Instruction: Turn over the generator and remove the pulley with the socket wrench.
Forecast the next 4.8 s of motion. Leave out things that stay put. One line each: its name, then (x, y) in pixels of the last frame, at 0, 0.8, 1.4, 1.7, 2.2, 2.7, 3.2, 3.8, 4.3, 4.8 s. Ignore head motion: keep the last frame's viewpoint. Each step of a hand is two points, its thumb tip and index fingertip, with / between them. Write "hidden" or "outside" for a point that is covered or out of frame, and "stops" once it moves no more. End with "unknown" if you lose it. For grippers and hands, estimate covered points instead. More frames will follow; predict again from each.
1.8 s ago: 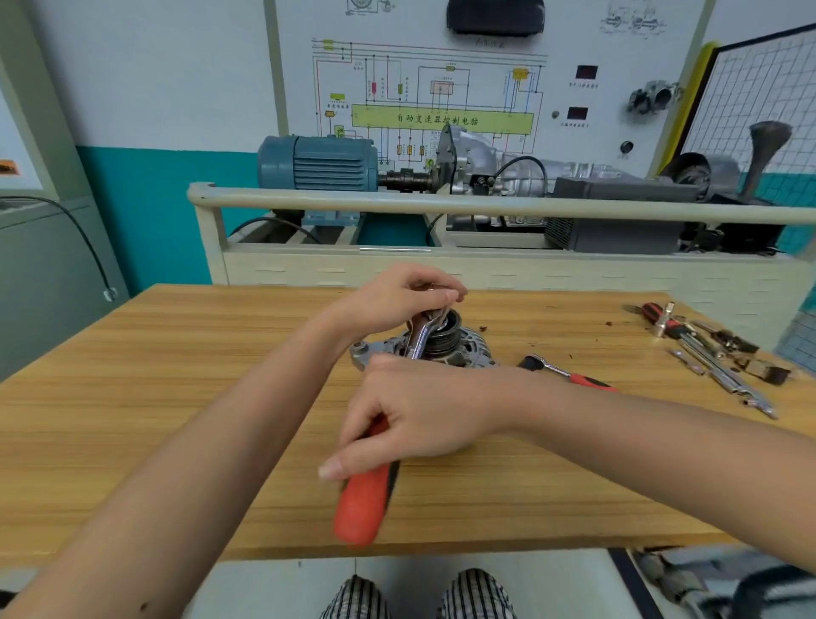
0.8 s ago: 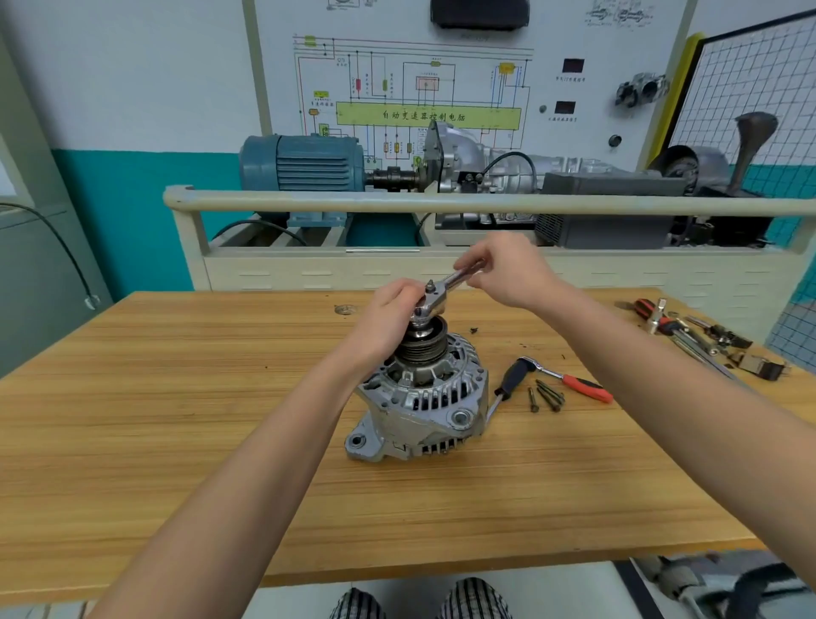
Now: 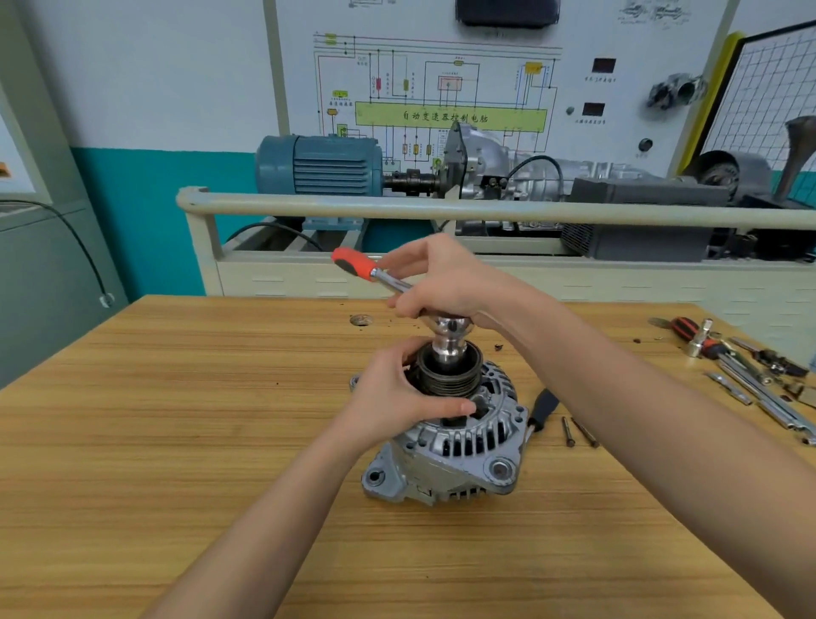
large red-handled socket wrench: (403, 288) (424, 272) (430, 306) (438, 288) (440, 302) (462, 304) (361, 319) (330, 383) (435, 454) (482, 453)
black grooved pulley: (449, 370) (453, 368) (449, 369) (449, 368) (448, 369) (446, 369) (447, 367) (445, 384) (453, 390) (444, 385)
left hand: (474, 406)/(457, 351) (498, 402)/(440, 345) (474, 396)/(444, 345) (474, 395)/(443, 345) (476, 395)/(441, 345) (486, 393)/(443, 346) (488, 393)/(459, 356) (461, 393)/(444, 363) (401, 330)/(421, 317) (441, 320)/(467, 313)
right hand: (401, 318)/(378, 273) (413, 303)/(398, 256) (403, 301)/(398, 280) (416, 302)/(404, 277) (420, 301)/(405, 299) (431, 305)/(429, 295) (409, 354)/(364, 307) (418, 371)/(355, 352) (459, 395)/(404, 398) (418, 353)/(451, 313)

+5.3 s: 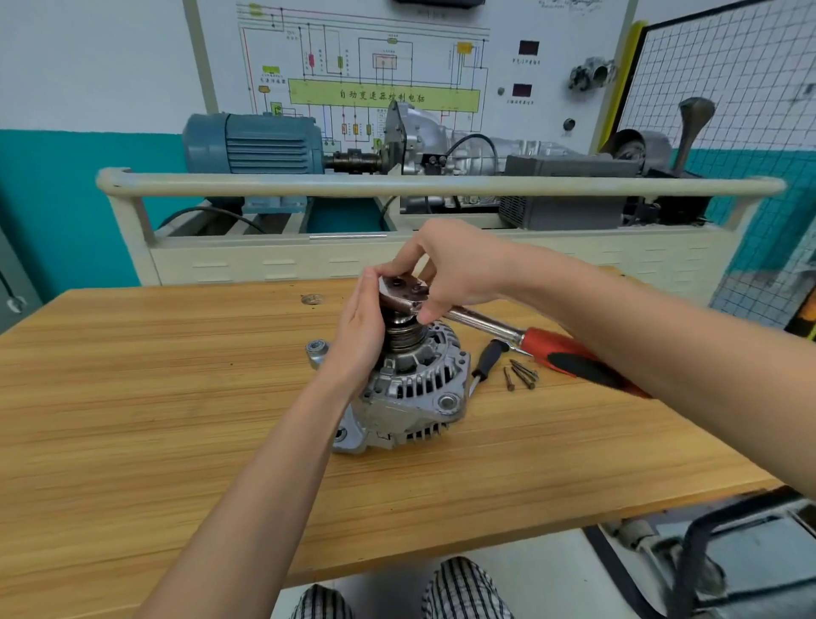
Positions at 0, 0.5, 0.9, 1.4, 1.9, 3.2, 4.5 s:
large red-handled socket wrench: (510, 336) (412, 278) (413, 284) (302, 300) (340, 326) (436, 404) (397, 285)
black grooved pulley: (403, 333) (402, 328) (405, 328) (400, 329) (396, 333) (386, 321) (400, 321)
left hand: (374, 262)/(408, 259) (385, 271)/(381, 263) (391, 276)/(379, 263) (394, 335)/(350, 306) (357, 330)/(348, 319) (425, 344)/(403, 323) (427, 341)/(408, 303)
right hand: (412, 318)/(381, 267) (418, 283)/(365, 276) (364, 264)/(419, 286) (344, 305)/(339, 297) (367, 317)/(330, 319) (364, 299)/(397, 307) (397, 316)/(365, 289)

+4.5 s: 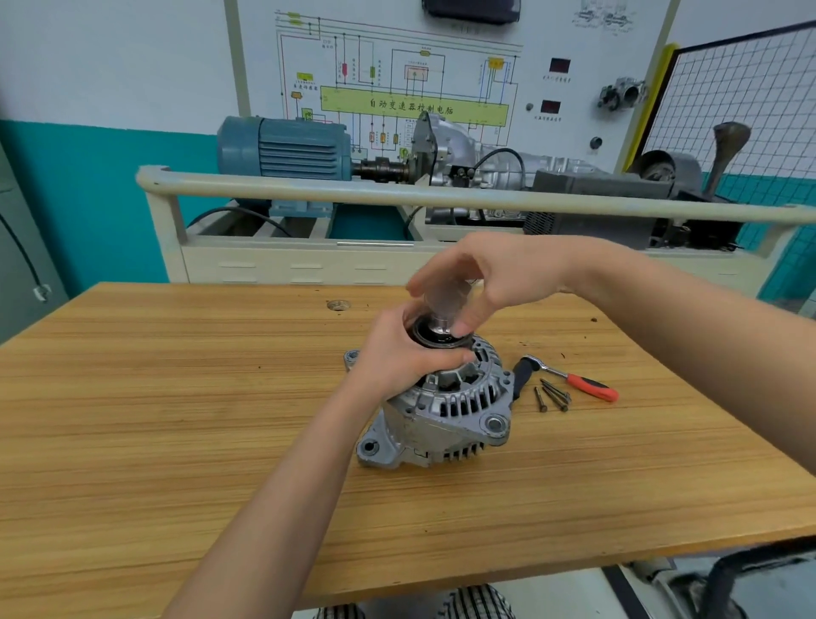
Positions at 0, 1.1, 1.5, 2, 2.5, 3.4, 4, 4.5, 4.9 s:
large red-handled socket wrench: (446, 300) (396, 272) (332, 310) (468, 428) (480, 426) (447, 292) (439, 288) (411, 231) (426, 225)
left hand: (471, 358)/(451, 318) (470, 359)/(447, 324) (469, 357)/(455, 332) (469, 357)/(450, 326) (468, 357)/(449, 324) (469, 356)/(448, 312) (468, 357)/(444, 322) (468, 360)/(448, 316) (452, 311)/(457, 296)
right hand: (445, 331)/(412, 302) (401, 312)/(421, 296) (436, 320)/(392, 296) (458, 316)/(411, 346) (402, 314)/(455, 313) (461, 308)/(409, 323) (403, 305)/(426, 292) (433, 253)/(418, 242) (441, 235)/(429, 229)

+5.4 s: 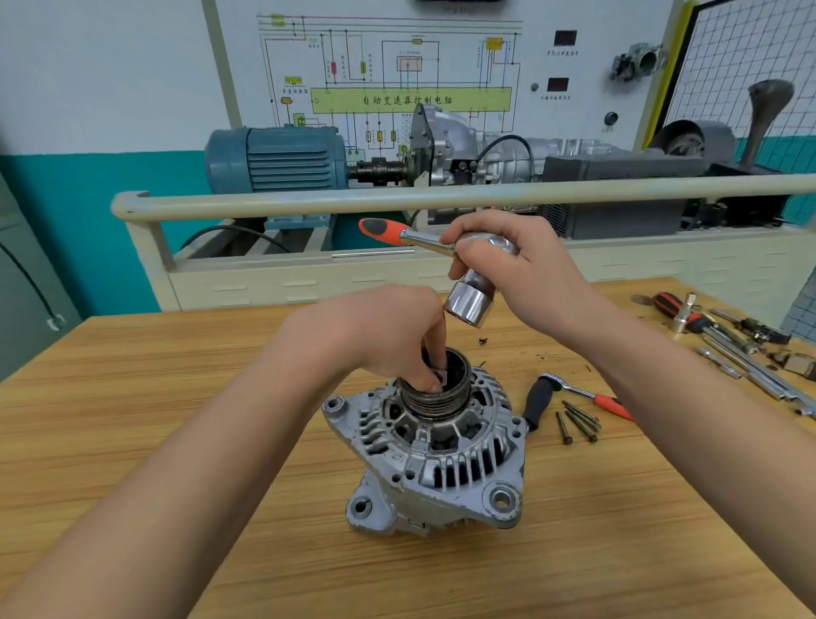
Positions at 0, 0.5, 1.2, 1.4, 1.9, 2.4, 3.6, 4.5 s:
large red-handled socket wrench: (427, 241) (432, 255) (430, 265) (434, 266) (437, 268) (438, 271) (514, 353) (532, 447)
left hand: (445, 379)/(445, 362) (456, 370)/(430, 357) (455, 362)/(427, 350) (436, 381)/(458, 366) (465, 359)/(433, 337) (433, 379)/(457, 360) (449, 368)/(421, 361) (438, 371)/(433, 358)
right hand: (454, 243)/(440, 242) (459, 254)/(438, 256) (455, 260)/(436, 265) (458, 259)/(439, 265) (460, 257)/(445, 267) (467, 251)/(446, 269) (517, 344)/(503, 341) (500, 452)/(490, 399)

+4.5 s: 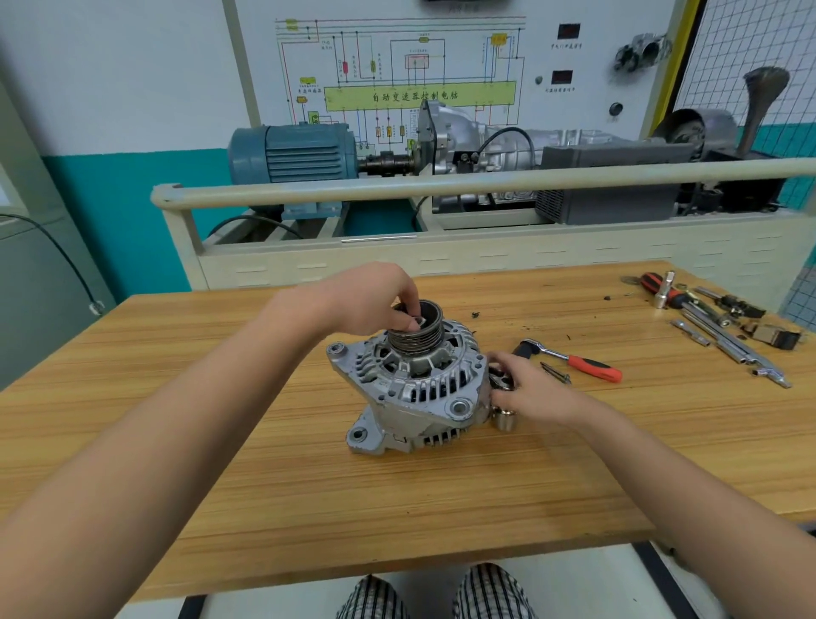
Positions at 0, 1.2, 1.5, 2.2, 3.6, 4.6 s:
silver alternator (generator): (414, 389) (414, 392) (416, 394) (415, 394) (435, 396) (434, 394)
black grooved pulley: (416, 329) (410, 328) (412, 327) (411, 325) (521, 297) (579, 399)
silver pulley nut: (416, 320) (412, 324) (413, 322) (412, 325) (528, 411) (528, 411)
left hand: (419, 319)/(417, 311) (441, 351)/(393, 279) (421, 359)/(396, 281) (429, 346)/(386, 280) (531, 328)/(501, 240) (502, 409)/(444, 316)
right hand: (476, 395)/(471, 355) (401, 324)/(405, 312) (408, 331)/(402, 316) (402, 334)/(390, 322) (532, 250)/(517, 281) (563, 371)/(570, 364)

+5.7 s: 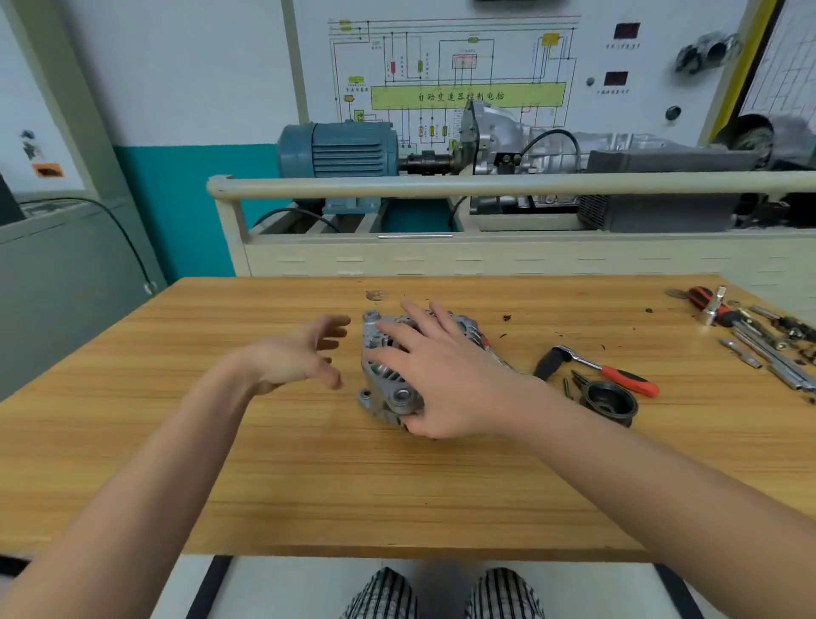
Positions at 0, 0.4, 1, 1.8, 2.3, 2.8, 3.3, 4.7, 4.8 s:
silver alternator (generator): (421, 373) (418, 369) (416, 374) (435, 361) (452, 355) (457, 357) (462, 357) (465, 364) (465, 366)
left hand: (346, 395)/(356, 323) (423, 441)/(411, 377) (392, 392)/(394, 392) (388, 356)/(390, 342) (453, 348)/(420, 322) (462, 354)/(441, 300) (467, 338)/(459, 307) (443, 300)/(425, 319) (438, 304)/(421, 319)
right hand: (396, 413)/(357, 337) (405, 424)/(389, 413) (410, 413)/(394, 407) (450, 324)/(443, 303) (490, 320)/(498, 299) (484, 325)/(483, 312) (486, 334)/(493, 321) (490, 340)/(497, 330) (489, 339)/(497, 330)

